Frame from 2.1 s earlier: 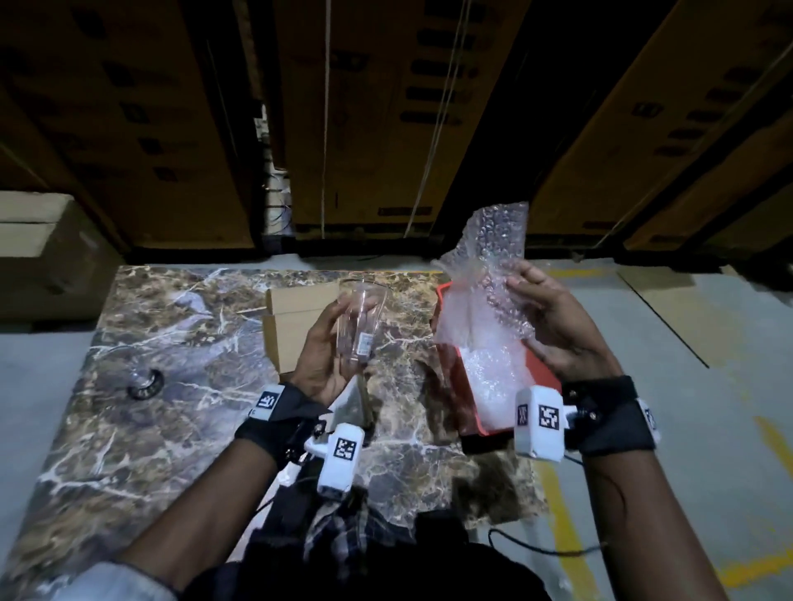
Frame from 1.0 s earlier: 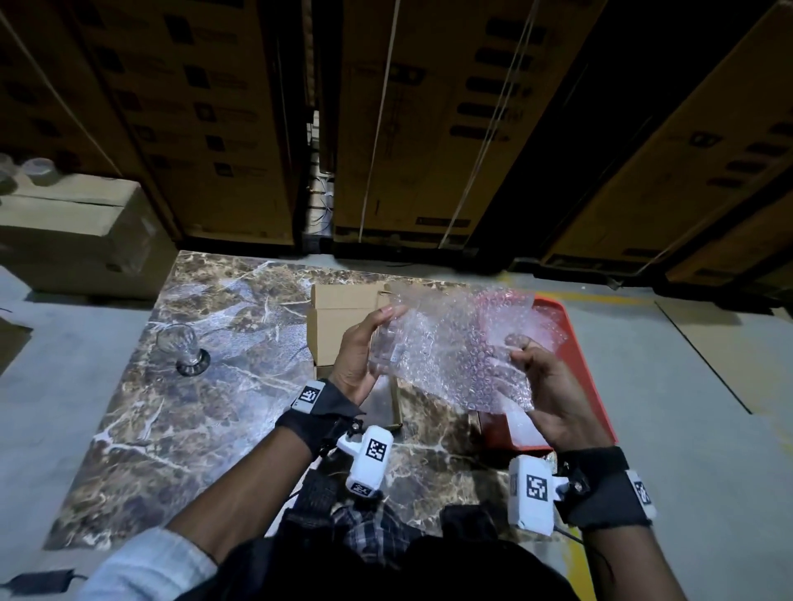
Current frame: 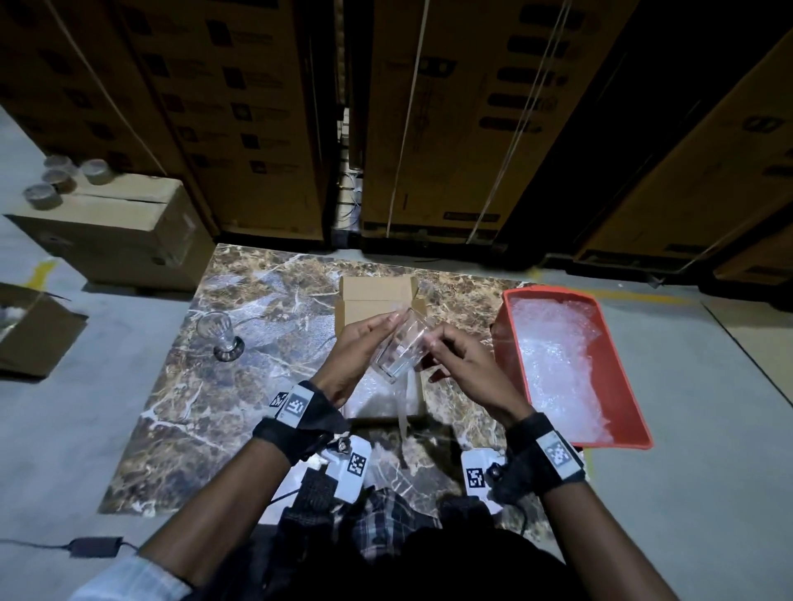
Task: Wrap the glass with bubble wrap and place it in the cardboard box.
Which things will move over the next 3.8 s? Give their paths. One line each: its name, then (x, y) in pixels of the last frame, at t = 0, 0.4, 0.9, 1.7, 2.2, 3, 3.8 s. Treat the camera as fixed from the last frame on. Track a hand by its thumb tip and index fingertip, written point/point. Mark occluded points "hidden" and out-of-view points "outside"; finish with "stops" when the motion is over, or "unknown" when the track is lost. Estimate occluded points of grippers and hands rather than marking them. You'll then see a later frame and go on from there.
clear drinking glass: (403, 346) (396, 342) (385, 339) (377, 325) (371, 319) (358, 304) (346, 320)
bubble wrap sheet: (394, 359) (388, 338) (393, 336) (380, 327) (373, 299) (378, 310) (409, 321)
left hand: (397, 317)/(410, 313) (378, 318)/(384, 289) (388, 351)/(378, 314) (381, 331)/(373, 307) (379, 335)/(364, 300) (358, 299)/(362, 289) (367, 315)/(340, 283)
right hand: (427, 339)/(425, 351) (419, 333)/(415, 346) (408, 327)/(407, 337) (400, 314)/(402, 323) (392, 308)/(395, 318) (405, 323)/(384, 354) (459, 309)/(460, 299)

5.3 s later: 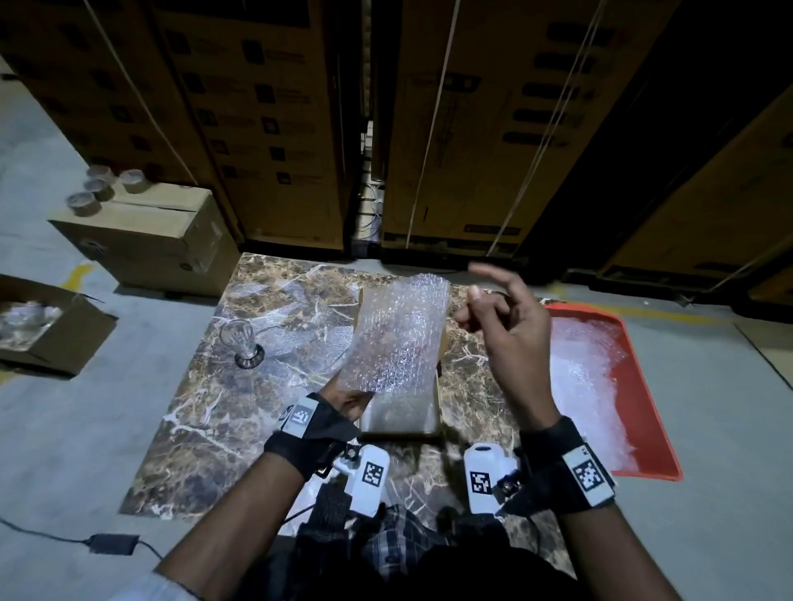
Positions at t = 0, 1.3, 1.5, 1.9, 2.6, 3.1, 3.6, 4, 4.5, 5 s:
clear drinking glass: (378, 366) (399, 324) (404, 319) (408, 318) (405, 313) (405, 315) (400, 318) (409, 326) (419, 334) (411, 346)
bubble wrap sheet: (396, 337) (403, 307) (407, 301) (410, 296) (408, 290) (411, 294) (406, 301) (416, 311) (427, 317) (416, 332)
left hand: (386, 367)/(383, 361) (377, 301)/(403, 305) (376, 276)/(383, 266) (395, 308)/(411, 308) (380, 296)/(386, 280) (380, 302)/(385, 283) (384, 308)/(388, 291) (386, 322)/(386, 312) (415, 317)/(410, 330) (423, 361)/(432, 341)
right hand: (474, 295)/(477, 267) (432, 327)/(440, 285) (426, 321)/(443, 281) (426, 321)/(442, 280) (409, 304)/(432, 281) (399, 294)/(431, 290) (389, 303)/(402, 298) (398, 310)/(423, 304) (408, 314)/(435, 304) (405, 334)/(418, 308)

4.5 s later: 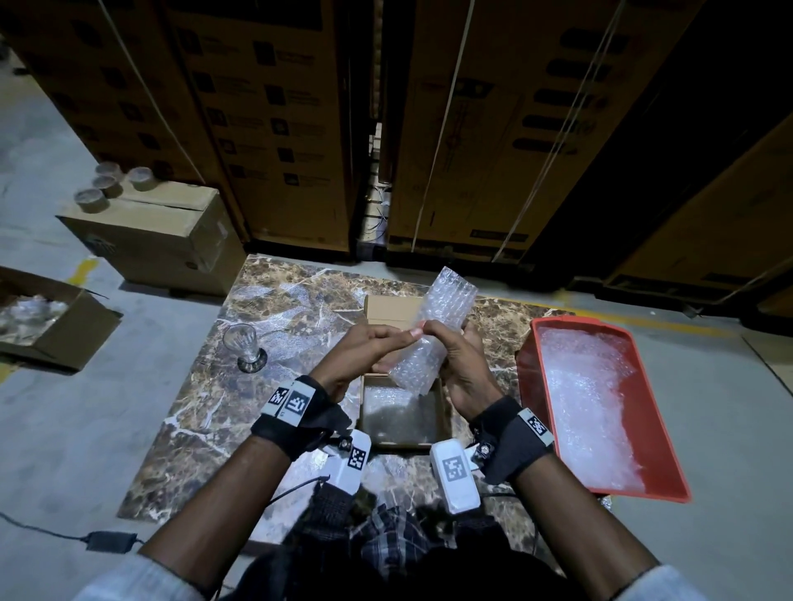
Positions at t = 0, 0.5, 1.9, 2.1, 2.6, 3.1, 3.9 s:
clear drinking glass: (425, 347) (417, 359) (404, 371) (402, 369) (393, 359) (403, 358) (384, 340)
bubble wrap sheet: (434, 330) (422, 346) (410, 351) (410, 346) (400, 335) (411, 335) (388, 320)
left hand: (422, 331)/(416, 342) (429, 377)/(438, 355) (429, 403)/(440, 363) (428, 385)/(435, 363) (410, 356)/(409, 358) (428, 355)/(427, 347) (414, 344)/(390, 295)
right hand: (414, 327)/(442, 316) (411, 348)/(425, 320) (409, 373)/(439, 317) (413, 360)/(425, 325) (433, 354)/(433, 362) (430, 351)/(430, 360) (410, 352)/(405, 335)

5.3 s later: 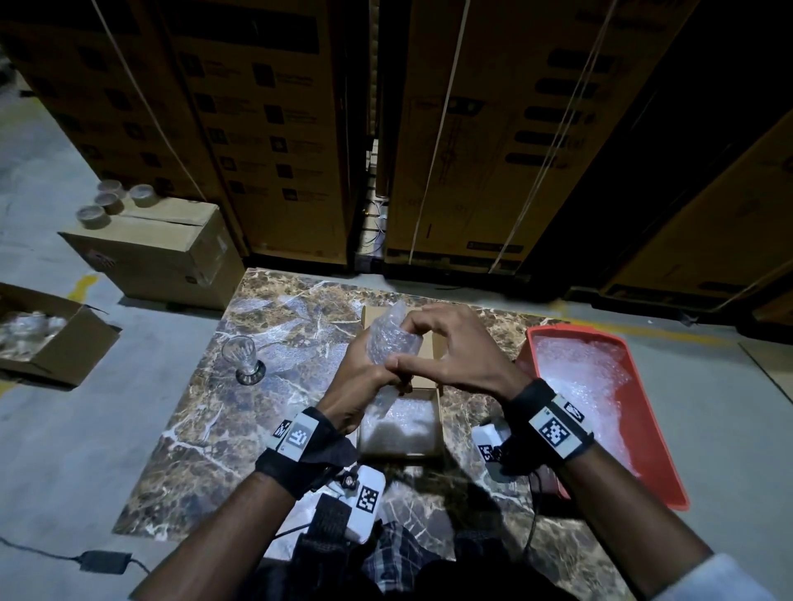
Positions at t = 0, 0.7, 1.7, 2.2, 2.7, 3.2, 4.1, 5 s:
clear drinking glass: (389, 357) (389, 353) (395, 368) (396, 374) (396, 374) (390, 367) (397, 380) (427, 420)
bubble wrap sheet: (392, 344) (390, 346) (395, 365) (396, 372) (396, 372) (390, 364) (397, 380) (426, 421)
left hand: (407, 385)/(398, 327) (408, 383)/(396, 328) (417, 403)/(405, 356) (425, 406)/(403, 354) (426, 390)/(400, 349) (414, 395)/(399, 347) (372, 336)/(402, 347) (395, 397)/(396, 415)
right hand: (385, 353)/(406, 349) (410, 359)/(429, 307) (375, 355)/(394, 368) (402, 425)/(398, 376) (377, 409)/(409, 401) (428, 354)/(435, 317) (383, 397)/(411, 369) (417, 425)/(446, 415)

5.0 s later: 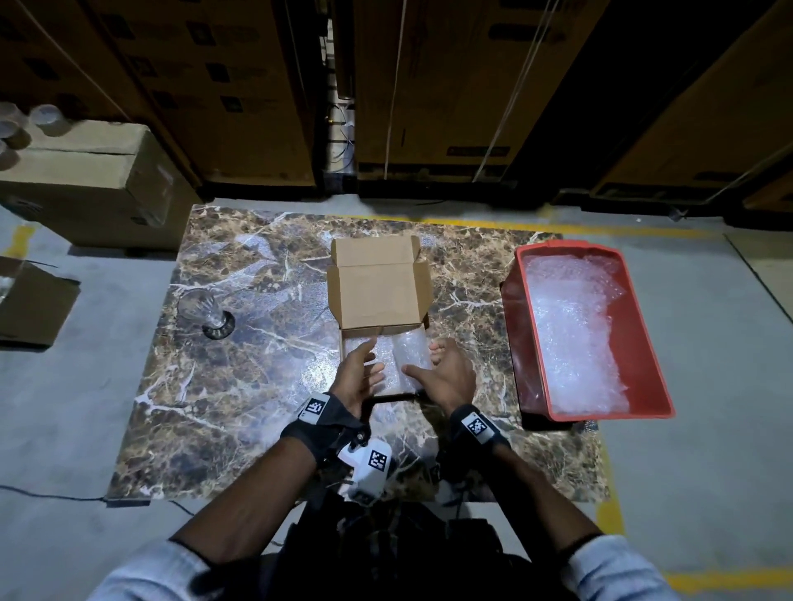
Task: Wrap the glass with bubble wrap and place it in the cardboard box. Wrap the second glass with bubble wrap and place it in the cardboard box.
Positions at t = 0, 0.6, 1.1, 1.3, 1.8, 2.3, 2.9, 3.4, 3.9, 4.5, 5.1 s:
clear drinking glass: (208, 316) (208, 316) (208, 316) (208, 316) (208, 316) (204, 315) (218, 309) (331, 275) (446, 318) (466, 329) (473, 336)
left hand: (377, 341)/(380, 357) (385, 361)/(388, 374) (396, 351)/(394, 362) (394, 351)/(393, 363) (359, 342)/(360, 344) (222, 327)/(196, 306) (217, 313)/(219, 313) (350, 280)/(325, 250) (458, 289)/(454, 259) (484, 295)/(490, 284) (483, 299)/(493, 291)
right hand: (403, 366)/(433, 352) (391, 366)/(421, 338) (402, 352)/(423, 354) (428, 352)/(434, 357) (475, 344)/(476, 339) (451, 350)/(452, 348) (427, 345)/(424, 341) (461, 321)/(460, 319) (576, 302)/(581, 307) (563, 343)/(577, 326) (557, 333)/(574, 332)

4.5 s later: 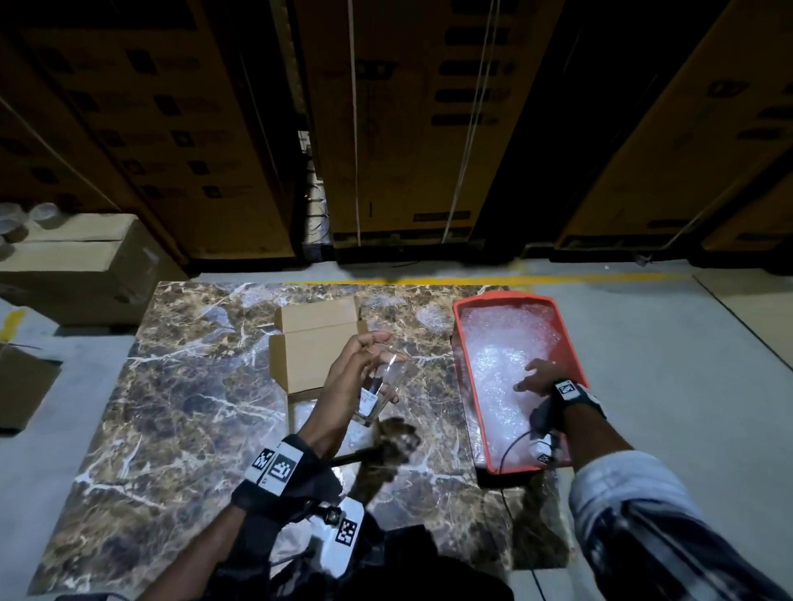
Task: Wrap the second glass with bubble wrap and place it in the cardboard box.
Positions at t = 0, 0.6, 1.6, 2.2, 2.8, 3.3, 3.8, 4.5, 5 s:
clear drinking glass: (378, 382) (393, 386) (343, 380) (306, 392) (290, 392) (289, 391) (281, 392) (288, 385) (289, 388)
bubble wrap sheet: hidden (510, 373) (456, 366) (380, 380) (372, 359) (375, 403) (396, 375) (359, 383) (359, 390)
left hand: (378, 347)/(393, 337) (389, 351)/(402, 343) (331, 327)/(375, 353) (297, 334)/(346, 365) (283, 334)/(314, 353) (273, 336)/(319, 348) (255, 352)/(307, 360) (253, 353)/(300, 350) (265, 352)/(298, 344)
right hand: (512, 391)/(527, 373) (502, 381)/(520, 380) (465, 359)/(468, 347) (380, 394)/(400, 375) (438, 348)/(458, 319) (410, 364)/(407, 363) (434, 346)/(420, 337) (393, 375)/(389, 367) (420, 375)/(410, 372)

